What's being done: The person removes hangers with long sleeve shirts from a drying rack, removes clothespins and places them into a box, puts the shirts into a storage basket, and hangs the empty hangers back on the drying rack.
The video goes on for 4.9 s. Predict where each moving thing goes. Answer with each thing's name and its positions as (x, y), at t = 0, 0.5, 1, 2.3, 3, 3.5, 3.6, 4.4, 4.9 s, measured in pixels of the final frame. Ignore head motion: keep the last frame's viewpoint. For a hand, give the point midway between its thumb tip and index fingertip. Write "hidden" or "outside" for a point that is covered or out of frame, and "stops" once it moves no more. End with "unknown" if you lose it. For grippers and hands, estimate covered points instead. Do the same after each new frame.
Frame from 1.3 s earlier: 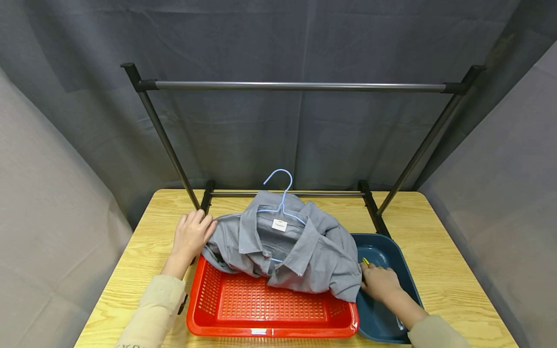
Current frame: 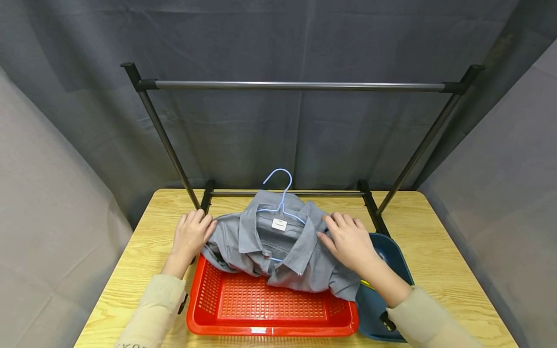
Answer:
light blue wire hanger: (282, 221) (282, 222) (281, 222) (274, 223) (272, 221) (273, 221) (273, 221) (269, 219) (255, 215)
left hand: (222, 219) (223, 219) (223, 219) (262, 213) (272, 218) (273, 217) (274, 217) (268, 215) (257, 210)
right hand: (328, 226) (318, 229) (317, 232) (314, 229) (312, 230) (306, 225) (305, 224) (323, 224) (330, 223)

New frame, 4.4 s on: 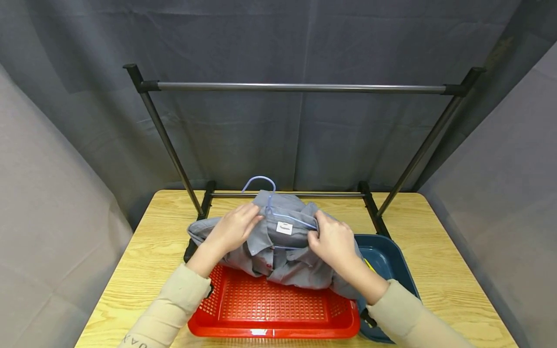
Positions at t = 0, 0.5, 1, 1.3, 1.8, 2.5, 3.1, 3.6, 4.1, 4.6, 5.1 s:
gray long sleeve shirt: (278, 244) (275, 241) (274, 239) (273, 237) (273, 236) (271, 233) (270, 234) (271, 237) (273, 239) stops
light blue wire hanger: (269, 220) (255, 216) (253, 214) (250, 212) (244, 211) (232, 210) (229, 210) (234, 209) (239, 210) (249, 215) (252, 220)
left hand: (268, 217) (257, 211) (254, 210) (253, 208) (248, 205) (235, 201) (233, 200) (236, 199) (241, 200) (249, 205) (253, 207)
right hand: (323, 226) (330, 224) (338, 224) (338, 223) (342, 222) (344, 219) (337, 222) (320, 234) (313, 246) (305, 265) (304, 271)

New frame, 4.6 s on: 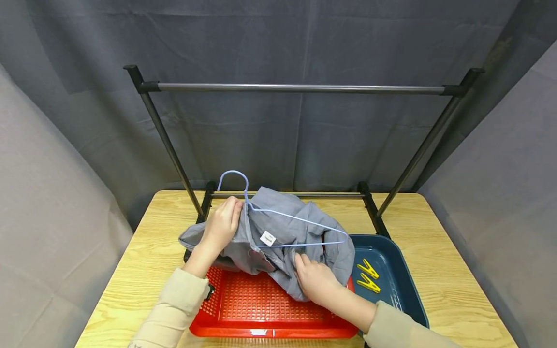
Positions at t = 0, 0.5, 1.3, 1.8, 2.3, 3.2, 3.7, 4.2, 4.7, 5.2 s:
light blue wire hanger: (249, 216) (253, 220) (254, 219) (254, 219) (256, 220) (263, 220) (290, 213) (306, 207) (318, 203) (328, 198)
left hand: (250, 205) (253, 207) (255, 207) (254, 208) (255, 208) (253, 208) (248, 206) (239, 202) stops
right hand: (305, 265) (304, 270) (305, 230) (306, 220) (307, 222) (316, 223) (341, 216) (358, 212) (370, 209) (380, 208)

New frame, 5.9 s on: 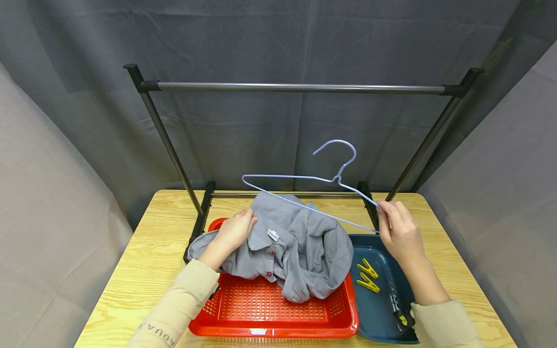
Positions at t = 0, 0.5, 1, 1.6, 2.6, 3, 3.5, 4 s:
light blue wire hanger: (333, 191) (331, 193) (329, 193) (327, 194) (336, 179) (334, 167) (331, 140) (321, 125)
left hand: (263, 219) (268, 229) (267, 239) (268, 241) (211, 176) (187, 172) (187, 167) (187, 167)
right hand: (383, 205) (380, 206) (378, 206) (377, 207) (390, 193) (389, 180) (386, 156) (373, 141)

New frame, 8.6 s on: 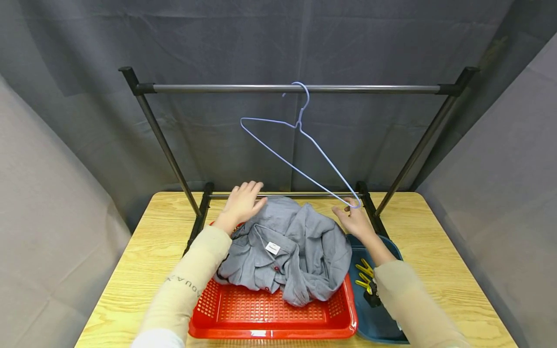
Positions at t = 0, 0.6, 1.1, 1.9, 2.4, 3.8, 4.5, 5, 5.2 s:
left hand: (273, 191) (283, 205) (284, 207) (285, 208) (284, 208) (272, 212) (268, 232) (267, 249) (268, 253)
right hand: (345, 202) (330, 210) (327, 214) (330, 213) (334, 214) (317, 219) (309, 242) (302, 262) (299, 265)

